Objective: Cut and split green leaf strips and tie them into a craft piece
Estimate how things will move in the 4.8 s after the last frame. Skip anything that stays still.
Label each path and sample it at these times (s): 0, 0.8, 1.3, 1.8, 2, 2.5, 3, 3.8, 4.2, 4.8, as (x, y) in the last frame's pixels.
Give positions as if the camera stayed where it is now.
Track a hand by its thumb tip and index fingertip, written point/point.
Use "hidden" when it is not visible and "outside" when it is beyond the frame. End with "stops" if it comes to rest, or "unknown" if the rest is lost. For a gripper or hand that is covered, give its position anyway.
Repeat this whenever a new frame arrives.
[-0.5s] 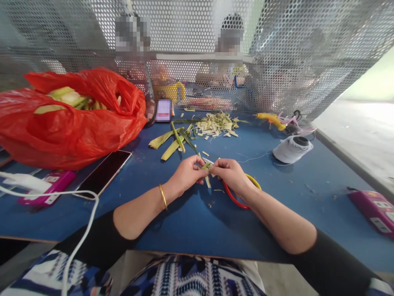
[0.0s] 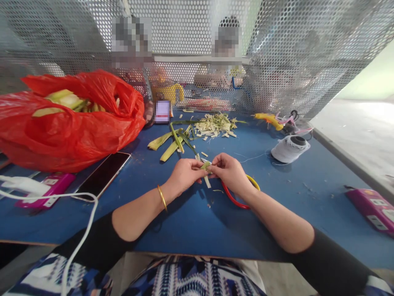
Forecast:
woven green leaf strip craft piece: (206, 167) (206, 166) (210, 175) (212, 179) (212, 179) (206, 169) (202, 161) (199, 159) (202, 162) (207, 166)
left hand: (209, 173)/(210, 172) (211, 172)/(212, 172) (215, 182)/(208, 187) (225, 183)/(214, 190) (223, 187)/(216, 193) (212, 171)/(211, 175) (214, 165)/(207, 169) (210, 157)/(204, 162) (213, 165)/(203, 166) (213, 156)/(210, 169)
right hand: (205, 166)/(212, 167) (210, 166)/(211, 159) (209, 165)/(211, 169) (208, 164)/(210, 170) (207, 163)/(209, 169) (213, 157)/(213, 164) (198, 179)/(200, 181) (209, 163)/(208, 159) (205, 168)/(215, 176) (209, 156)/(214, 163)

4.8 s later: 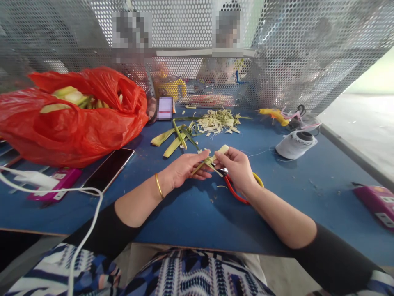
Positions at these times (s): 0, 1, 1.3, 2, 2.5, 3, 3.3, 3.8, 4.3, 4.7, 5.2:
woven green leaf strip craft piece: (210, 161) (213, 176) (215, 174) (206, 153) (205, 152) (207, 156) (207, 156) (214, 164) (214, 175) (212, 171) (213, 168)
left hand: (216, 151)/(213, 164) (222, 172)/(215, 180) (220, 173)/(218, 181) (215, 155)/(213, 152) (209, 155)/(211, 154) (220, 156)/(209, 162) (213, 148)/(209, 161) (218, 168)/(215, 175) (224, 174)/(212, 185) (221, 162)/(220, 176) (223, 169)/(215, 176)
right hand: (212, 152)/(217, 158) (206, 161)/(211, 167) (212, 155)/(217, 161) (206, 163)/(206, 173) (212, 155)/(214, 156) (211, 165)/(222, 178) (211, 151)/(214, 167) (215, 152)/(221, 161) (208, 161)/(213, 168) (221, 142)/(219, 148) (214, 152)/(220, 161)

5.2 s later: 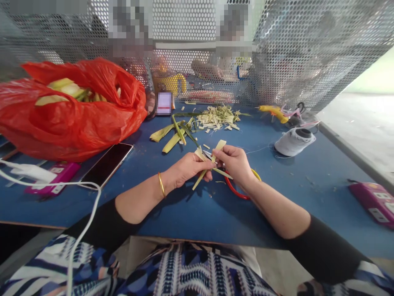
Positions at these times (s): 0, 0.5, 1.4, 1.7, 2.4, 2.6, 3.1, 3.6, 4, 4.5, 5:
woven green leaf strip craft piece: (212, 164) (206, 148) (208, 158) (209, 164) (211, 166) (205, 160) (204, 157) (204, 160) (207, 161) stops
left hand: (223, 164)/(214, 171) (213, 149)/(211, 147) (216, 150)/(216, 161) (219, 162)/(216, 168) (220, 164)/(214, 177) (210, 155)/(207, 167) (214, 151)/(211, 161) (213, 151)/(213, 165) (137, 145)/(134, 146) (129, 153)/(113, 153) (127, 154)/(113, 153)
right hand: (214, 147)/(219, 157) (204, 160)/(212, 171) (213, 146)/(219, 152) (212, 149)/(219, 156) (216, 150)/(216, 156) (211, 156)/(209, 163) (209, 157)/(207, 164) (212, 155)/(210, 163) (212, 158)/(211, 165) (211, 160)/(209, 167) (210, 161)/(208, 167)

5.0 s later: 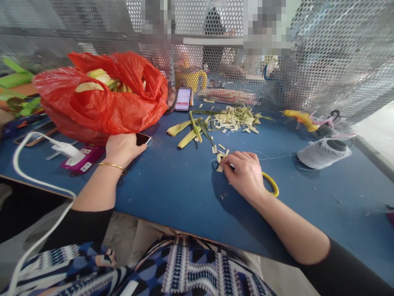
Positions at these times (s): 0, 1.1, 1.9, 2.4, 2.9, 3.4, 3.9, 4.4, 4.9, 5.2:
woven green leaf strip craft piece: (220, 164) (221, 162) (231, 153) (231, 161) (229, 149) (232, 147) (229, 147) (232, 147) (232, 147) (228, 145)
left hand: (145, 144)/(133, 142) (147, 144)/(133, 143) (240, 156)/(230, 162) (236, 157)/(228, 167) (235, 150)/(236, 153) (235, 151)/(240, 147) (237, 147)/(233, 144) (240, 152)/(236, 148) (238, 147)/(233, 147) (234, 145)/(228, 145)
right hand: (225, 162)/(222, 167) (225, 162)/(222, 168) (241, 147)/(236, 152) (241, 148)/(237, 154) (238, 151)/(232, 155) (236, 150)/(232, 154) (234, 152)/(228, 153) (238, 150)/(234, 155) (244, 145)/(239, 146) (236, 153)/(226, 154)

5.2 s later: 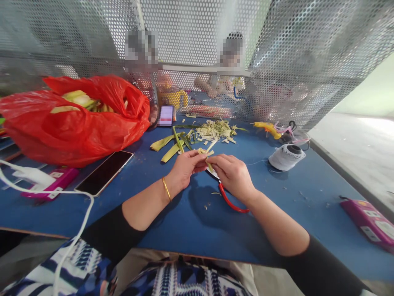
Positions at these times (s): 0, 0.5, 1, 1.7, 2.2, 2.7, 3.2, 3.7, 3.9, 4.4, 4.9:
woven green leaf strip craft piece: (206, 155) (215, 159) (211, 156) (212, 160) (212, 160) (212, 162) (213, 163) (212, 160) (212, 158) (216, 167) (217, 170)
left hand: (212, 155)/(207, 156) (220, 163)/(217, 167) (215, 159)/(212, 157) (213, 163)/(209, 160) (211, 163)/(210, 162) (209, 164)/(210, 163) (210, 165)/(211, 164) (210, 162)/(211, 163) (210, 162)/(210, 161) (217, 172)/(216, 171) (226, 173)/(214, 177)
right hand: (213, 163)/(205, 164) (219, 158)/(222, 165) (214, 158)/(216, 160) (215, 157)/(215, 161) (215, 164)/(216, 170) (215, 164)/(216, 169) (214, 165)/(217, 170) (214, 160)/(217, 160) (214, 162)/(219, 158) (216, 159)/(218, 165) (214, 159)/(215, 165)

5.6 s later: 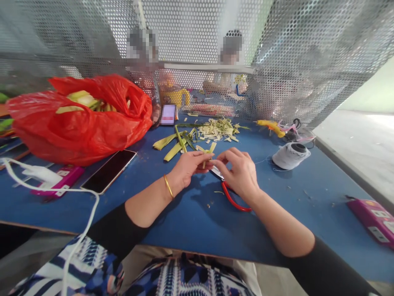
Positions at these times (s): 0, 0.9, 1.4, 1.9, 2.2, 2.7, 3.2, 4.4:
woven green leaf strip craft piece: (208, 157) (208, 155) (208, 154) (210, 155) (210, 156) (217, 163) (218, 162) (214, 164)
left hand: (217, 155)/(212, 160) (222, 157)/(211, 162) (218, 154)/(211, 157) (222, 158)/(214, 157) (219, 158)/(213, 155) (225, 165)/(219, 169) (222, 162)/(215, 164) (222, 160)/(218, 166)
right hand: (215, 157)/(218, 164) (207, 169)/(204, 170) (208, 167)/(207, 169) (211, 168)/(209, 174) (210, 167)/(211, 176) (216, 154)/(221, 163) (226, 147)/(229, 156) (226, 147)/(224, 152)

